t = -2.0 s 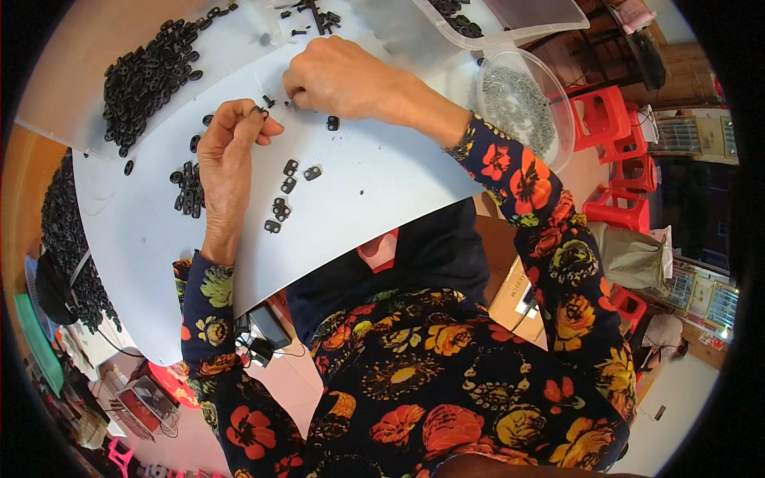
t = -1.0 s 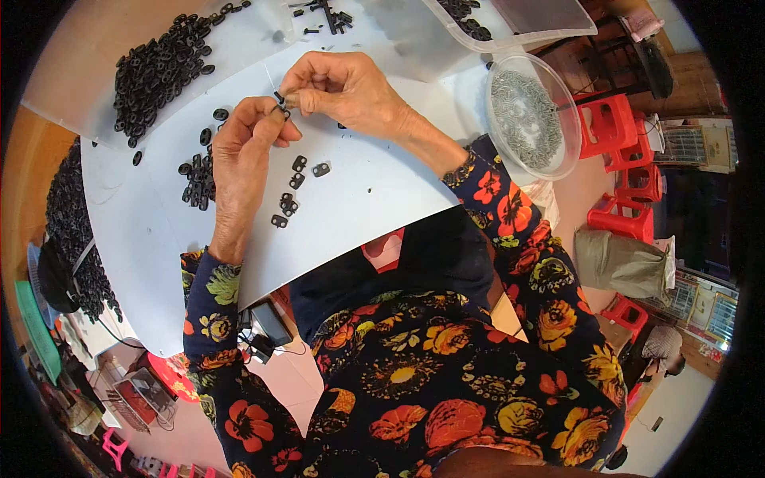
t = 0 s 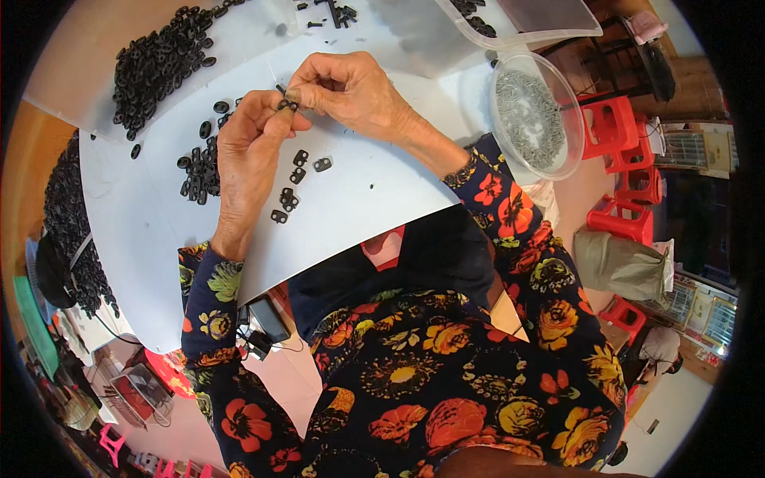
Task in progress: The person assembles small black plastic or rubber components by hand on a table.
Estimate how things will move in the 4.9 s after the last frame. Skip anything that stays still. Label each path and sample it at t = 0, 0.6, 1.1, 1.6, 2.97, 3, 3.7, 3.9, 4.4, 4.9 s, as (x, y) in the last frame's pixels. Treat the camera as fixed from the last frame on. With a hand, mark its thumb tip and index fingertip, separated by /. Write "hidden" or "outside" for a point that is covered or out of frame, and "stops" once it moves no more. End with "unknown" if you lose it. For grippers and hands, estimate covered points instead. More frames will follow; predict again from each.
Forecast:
black slotted rectangular plate: (287, 105) (292, 104) (294, 89) (295, 89) (299, 71) (300, 71) (295, 79) (294, 79) (296, 77) (289, 84)
black oval housing: (221, 106) (221, 106) (218, 105) (216, 103) (290, 89) (291, 89) (294, 98) (295, 95) (297, 92) (284, 91)
left hand: (287, 110)/(293, 102) (287, 111)/(297, 105) (239, 92)/(243, 85) (221, 105)/(220, 98) (279, 104)/(279, 88) (279, 102)/(279, 87) (282, 105)/(290, 108) (282, 101)/(294, 98) (279, 103)/(286, 88) (270, 99)/(277, 82)
right hand: (297, 96)/(296, 99) (296, 96)/(298, 98) (297, 86)/(301, 91) (297, 87)/(299, 90) (308, 61)/(295, 73) (308, 60)/(295, 72) (303, 68)/(291, 81) (299, 74)/(290, 87) (304, 68)/(291, 80) (301, 80)/(290, 82)

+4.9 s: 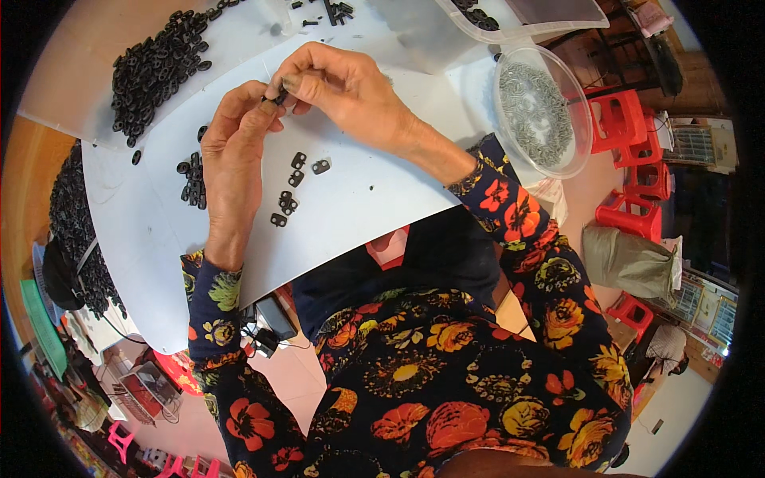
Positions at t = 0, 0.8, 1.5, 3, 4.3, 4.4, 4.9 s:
black slotted rectangular plate: (283, 87) (280, 95) (279, 105) (276, 109) (287, 115) (290, 112) (284, 98)
black oval housing: (275, 97) (266, 97) (265, 99) (273, 96) (288, 111) (291, 109) (285, 93)
left hand: (265, 103)/(272, 85) (257, 102)/(264, 95) (254, 98)/(276, 103) (258, 96)/(277, 119) (274, 104)/(294, 125) (275, 102)/(295, 125) (263, 88)/(288, 121)
right hand: (294, 83)/(284, 85) (287, 90)/(278, 95) (290, 107)/(285, 96) (290, 104)/(278, 86) (286, 132)/(290, 104) (287, 130)/(293, 104) (281, 118)/(283, 99)

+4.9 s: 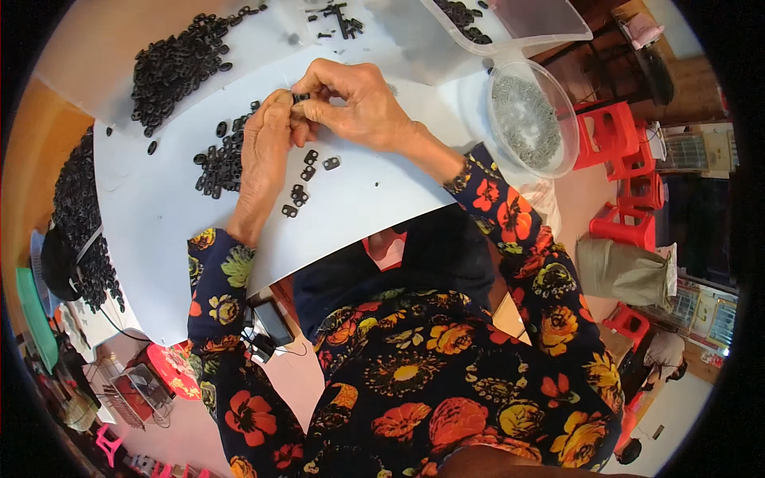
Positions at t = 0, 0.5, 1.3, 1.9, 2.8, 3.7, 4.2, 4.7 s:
black slotted rectangular plate: hidden hidden hidden (292, 110) (307, 104) (359, 169) (359, 166) (351, 154)
small black pin: hidden (280, 99) (262, 91) (293, 107) (307, 102) (360, 169) (359, 167) (352, 154)
left hand: (280, 92)/(301, 123) (314, 121)/(329, 159) (310, 108)/(329, 139) (280, 99)/(303, 106) (302, 108)/(313, 102) (351, 170)/(357, 173) (354, 167)/(358, 170) (347, 158)/(352, 163)
right hand: (296, 118)/(298, 101) outside (273, 90)/(273, 84) (311, 105)/(299, 101) (319, 103)/(320, 106) (318, 89)/(322, 87) (321, 90)/(321, 85) (331, 91)/(328, 88)

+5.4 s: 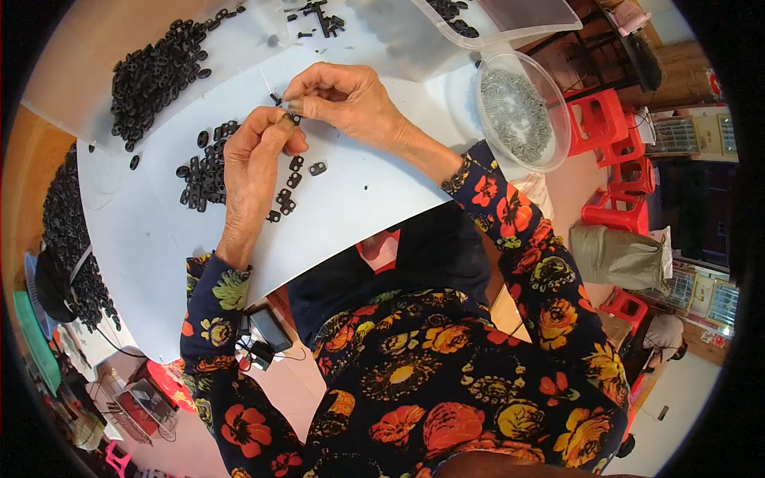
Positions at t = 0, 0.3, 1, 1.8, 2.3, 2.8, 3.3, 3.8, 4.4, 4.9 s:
black slotted rectangular plate: (293, 117) (291, 119) (289, 121) (291, 118) (294, 107) (292, 111) (291, 99) (297, 92) (296, 99) (286, 113)
black oval housing: (202, 139) (202, 139) (202, 139) (202, 139) (204, 134) (205, 131) (269, 103) (288, 104) (274, 103) (275, 102)
left hand: (283, 121)/(295, 125) (283, 122)/(293, 122) (283, 126)/(290, 125) (284, 121)/(293, 121) (256, 116)/(261, 118) (207, 134)/(198, 130) (253, 102)/(269, 99) (276, 119)/(276, 97) (258, 107)/(274, 123) (259, 109)/(274, 114)
right hand: (298, 106)/(289, 97) (295, 109)/(285, 100) (291, 106)/(292, 111) (292, 107)/(294, 112) (297, 107)/(298, 106) (297, 110)/(295, 109) (297, 100)/(288, 100) (306, 81)/(294, 95) (302, 92)/(294, 92) (296, 111)/(291, 99)

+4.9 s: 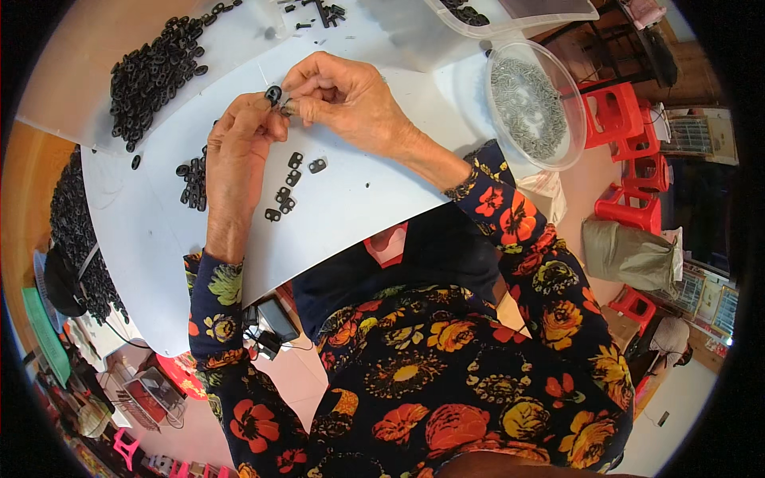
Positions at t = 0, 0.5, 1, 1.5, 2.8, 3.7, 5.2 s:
black oval housing: (274, 96) (280, 99) (281, 96) (286, 108) (295, 109) hidden hidden
small black pin: hidden hidden hidden hidden hidden (262, 102) (249, 79)
left hand: (257, 103)/(274, 107) (269, 105)/(283, 118) (270, 102)/(284, 123) (268, 107)/(282, 126) (277, 106)/(295, 117) (298, 118)/(311, 157) (268, 99)/(298, 115)
right hand: (297, 104)/(291, 91) (296, 109)/(285, 89) (299, 105)/(286, 87) (291, 131)/(280, 96) (295, 125)/(296, 101) outside (261, 76)/(254, 74)

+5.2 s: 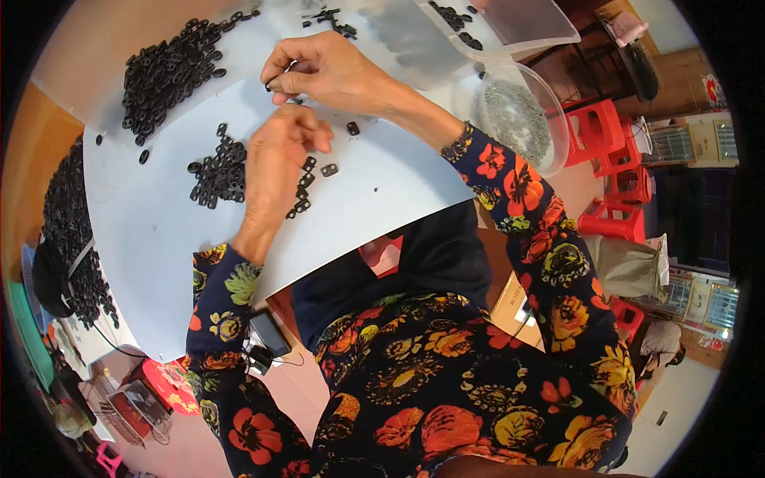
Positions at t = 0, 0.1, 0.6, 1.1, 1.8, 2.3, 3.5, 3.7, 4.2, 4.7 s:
black slotted rectangular plate: hidden hidden (294, 111) (297, 114) (274, 110) (263, 105) (266, 106) (268, 106) (271, 109) (275, 110)
small black pin: (269, 87) (277, 91) (298, 101) (298, 110) (276, 109) (264, 103) (267, 105) (270, 105) (272, 107) (276, 109)
left hand: (285, 109)/(313, 127) (264, 98)/(296, 119) (280, 107)/(301, 116) (294, 114)/(308, 122) (267, 111)/(277, 115) (256, 106)/(266, 113) (258, 107)/(269, 113) (260, 108)/(270, 114) (264, 112)/(274, 116) (269, 113)/(278, 117)
right hand: (280, 86)/(273, 84) (289, 88)/(281, 88) (308, 112)/(297, 105) (305, 103)/(304, 101) (360, 97)/(357, 92) (331, 103)/(330, 100) (330, 85)/(334, 85) (325, 96)/(329, 95) (321, 53)/(321, 54) (321, 67)/(320, 66)

